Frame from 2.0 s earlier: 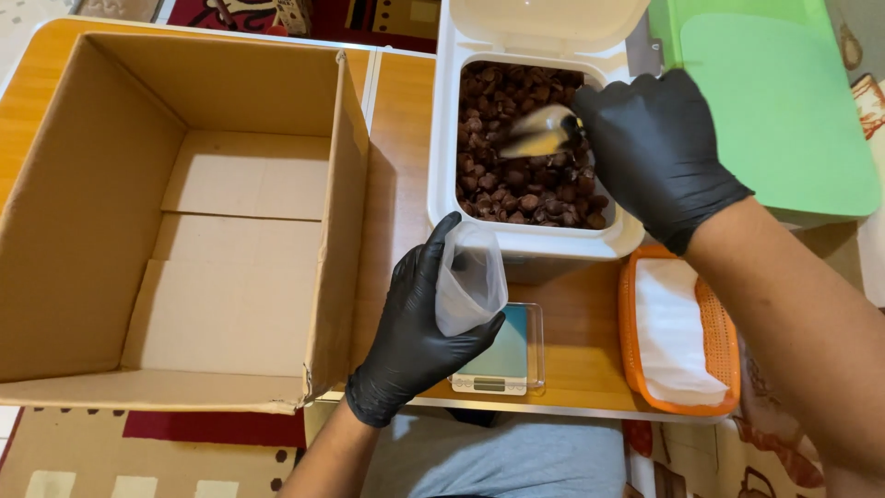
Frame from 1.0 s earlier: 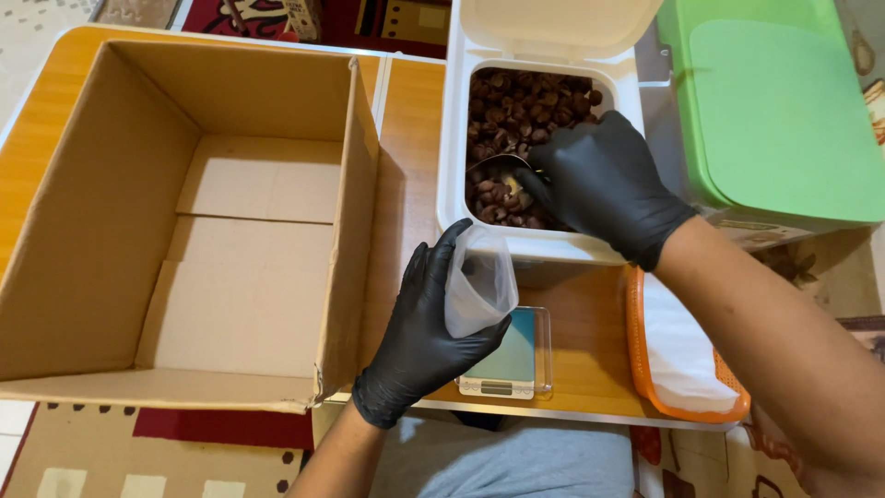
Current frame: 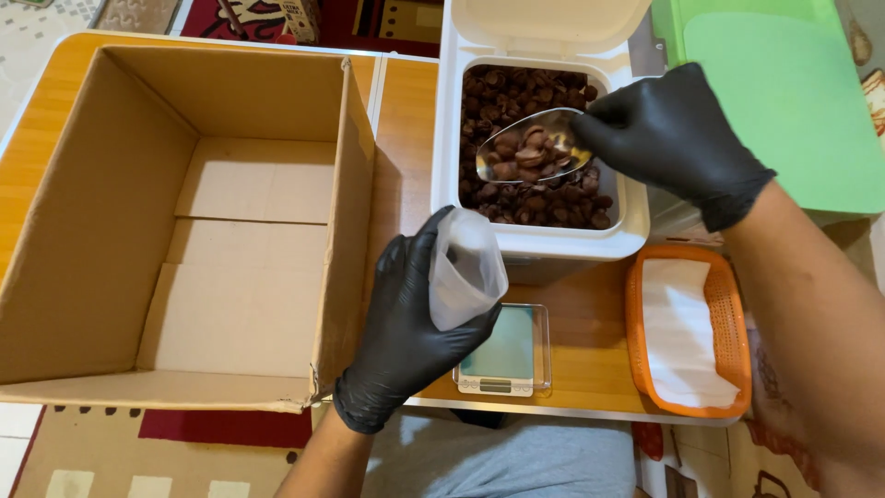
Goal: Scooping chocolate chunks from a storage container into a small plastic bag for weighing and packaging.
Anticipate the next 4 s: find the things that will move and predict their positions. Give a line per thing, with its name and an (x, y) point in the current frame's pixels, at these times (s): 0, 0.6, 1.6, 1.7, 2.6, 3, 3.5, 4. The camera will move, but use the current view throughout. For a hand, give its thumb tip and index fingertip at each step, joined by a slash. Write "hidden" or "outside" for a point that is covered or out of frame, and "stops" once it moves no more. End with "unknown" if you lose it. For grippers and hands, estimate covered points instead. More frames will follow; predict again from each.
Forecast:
metal scoop: (534, 147) (539, 231) (534, 199) (500, 210) (456, 333) (490, 359) (610, 67) (558, 89)
small translucent plastic bag: (465, 270) (490, 280) (464, 316) (465, 310) (501, 226) (464, 284) (447, 278) (424, 250)
left hand: (496, 306)/(448, 210) (515, 306)/(478, 217) (486, 324)/(480, 256) (494, 324)/(479, 250) (441, 361)/(454, 332) (420, 322)/(451, 299) (398, 309)/(419, 294) (389, 285)/(410, 267)
right hand: (574, 115)/(609, 157) (568, 175)/(630, 194) (621, 158)/(634, 211) (591, 194)/(558, 253) (507, 312)/(518, 314) (538, 335)/(542, 334) (649, 111)/(633, 129) (610, 88)/(609, 111)

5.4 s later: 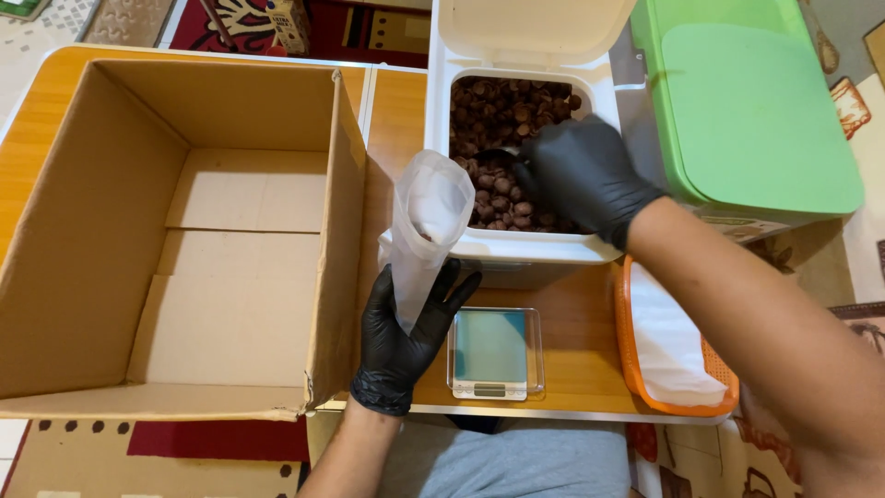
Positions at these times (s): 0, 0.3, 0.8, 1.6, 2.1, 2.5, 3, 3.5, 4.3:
metal scoop: (498, 166) (504, 161) (500, 162) (563, 158) (544, 217) (536, 232) (537, 251) (512, 278) (516, 260)
small translucent plastic bag: (426, 235) (425, 233) (428, 250) (442, 254) (463, 266) (471, 271) (475, 288) (465, 303) (458, 312)
left hand: (395, 265)/(408, 251) (394, 266)/(408, 253) (389, 271)/(404, 255) (401, 285)/(401, 246) (423, 292)/(424, 259) (422, 292)/(443, 262) (415, 301)/(448, 276) (402, 312)/(441, 292) (386, 319)/(443, 295)
right hand: (520, 168)/(542, 175) (544, 138)/(577, 167) (541, 135)/(561, 167) (607, 125)/(612, 133) (562, 186)/(573, 183) (548, 202)/(578, 218) (548, 202)/(626, 240) (561, 198)/(607, 262) (546, 191)/(637, 247)

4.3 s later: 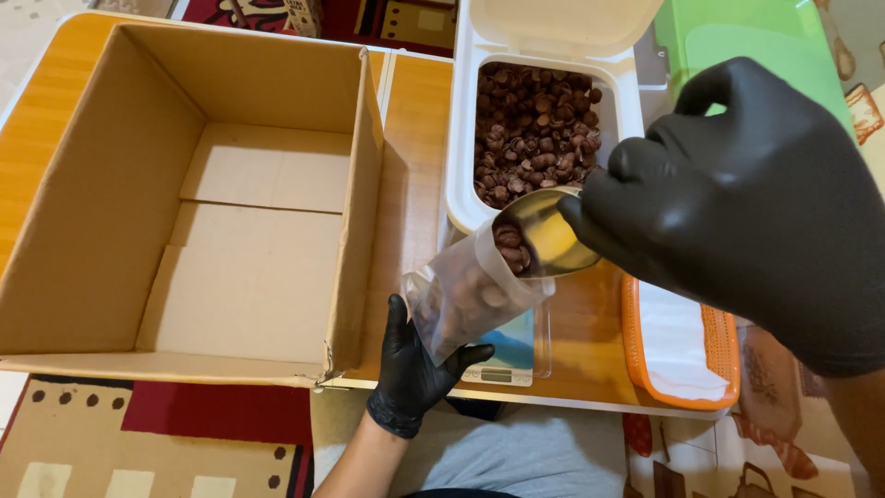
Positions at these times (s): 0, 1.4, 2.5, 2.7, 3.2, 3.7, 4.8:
metal scoop: (543, 232) (548, 158) (548, 158) (548, 158) (548, 158) (548, 158) (515, 152)
small translucent plastic bag: (470, 293) (482, 284) (491, 283) (494, 294) (474, 298) (461, 303) (446, 258)
left hand: (399, 296)/(455, 277) (410, 280)/(468, 270) (447, 316)/(463, 284) (462, 333)/(468, 279) (428, 309)/(466, 296) (408, 299)/(460, 286) (403, 264)/(440, 251)
right hand: (580, 163)/(667, 219) (559, 334)/(544, 289) (559, 332)/(555, 315) (559, 333)/(547, 316) (551, 363)/(523, 321) (572, 167)/(614, 156) (560, 148)/(586, 170)

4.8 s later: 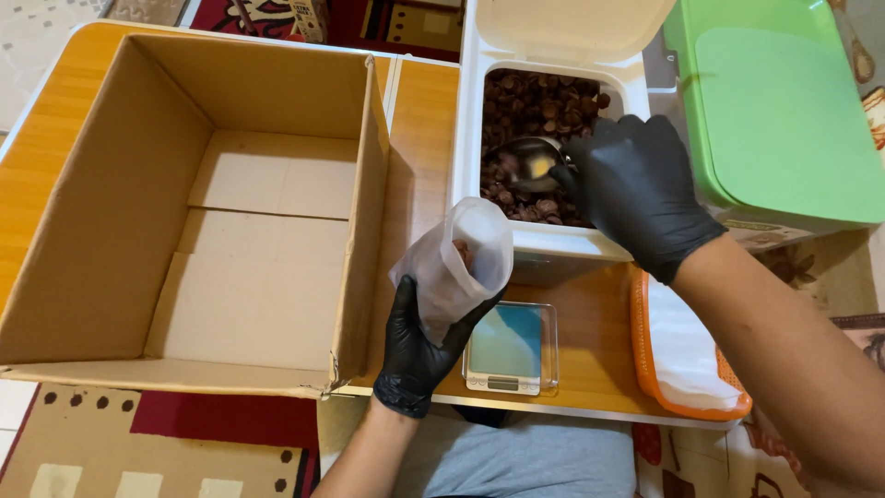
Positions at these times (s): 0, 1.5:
metal scoop: (526, 165) (541, 150)
left hand: (411, 273)/(447, 259) (396, 280)/(430, 264)
right hand: (570, 157)/(596, 179) (575, 128)/(592, 146)

